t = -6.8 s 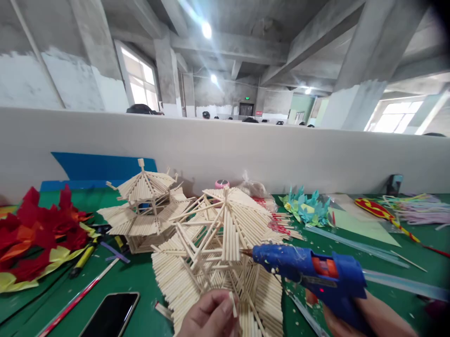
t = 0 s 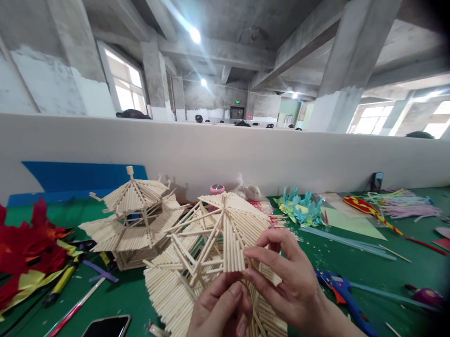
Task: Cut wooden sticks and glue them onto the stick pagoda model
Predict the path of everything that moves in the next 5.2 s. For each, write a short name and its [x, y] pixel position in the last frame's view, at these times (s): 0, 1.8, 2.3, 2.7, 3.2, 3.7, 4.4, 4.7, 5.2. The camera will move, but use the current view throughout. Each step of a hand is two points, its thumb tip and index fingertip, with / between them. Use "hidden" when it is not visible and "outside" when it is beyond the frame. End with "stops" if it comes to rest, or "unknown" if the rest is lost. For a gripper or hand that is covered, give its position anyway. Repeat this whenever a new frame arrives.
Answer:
right hand: [254, 269]/[247, 256] [320, 326]/[325, 328] unknown

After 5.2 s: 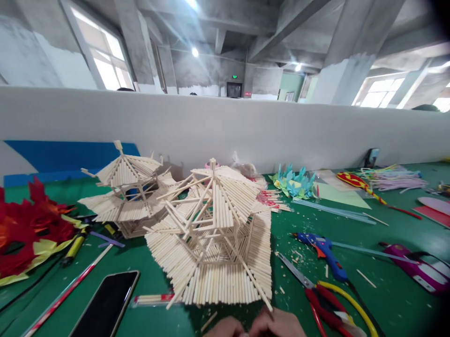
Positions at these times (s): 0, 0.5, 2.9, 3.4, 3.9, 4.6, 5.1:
short wooden stick: hidden outside [261, 275] [236, 234] [234, 228] [234, 223] [234, 223]
right hand: outside outside [262, 262]/[248, 265] [248, 247]/[241, 223] [246, 242]/[239, 220] [247, 239]/[237, 217] [247, 237]/[238, 217]

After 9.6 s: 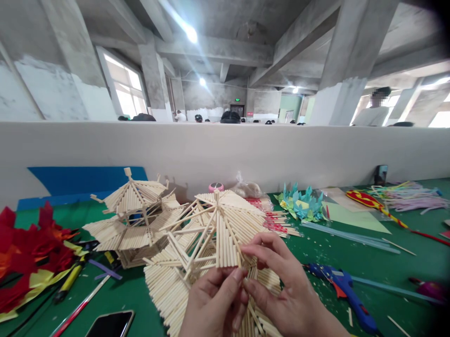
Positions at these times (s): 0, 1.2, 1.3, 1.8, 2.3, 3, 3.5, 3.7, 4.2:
right hand: [250, 281]/[241, 251] [250, 285]/[242, 253] [251, 283]/[243, 254] [251, 281]/[241, 256] [254, 276]/[244, 250] [256, 274]/[244, 256] [253, 273]/[238, 260] [253, 273]/[238, 260] [256, 273]/[241, 257]

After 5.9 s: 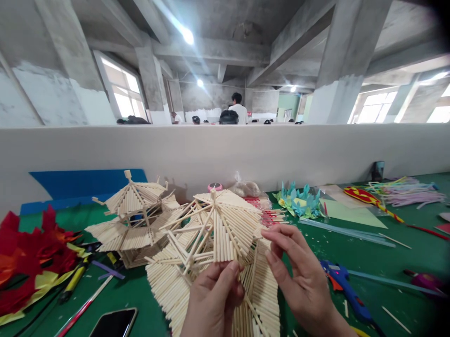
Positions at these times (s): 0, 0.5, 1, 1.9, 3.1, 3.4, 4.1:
red and yellow scissors: [359, 331] [359, 331] outside outside outside outside outside
short wooden stick: [236, 257] outside outside outside outside outside outside
left hand: [244, 263]/[241, 268] outside unknown
right hand: [272, 257]/[263, 239] [335, 331]/[328, 317] outside outside outside outside outside

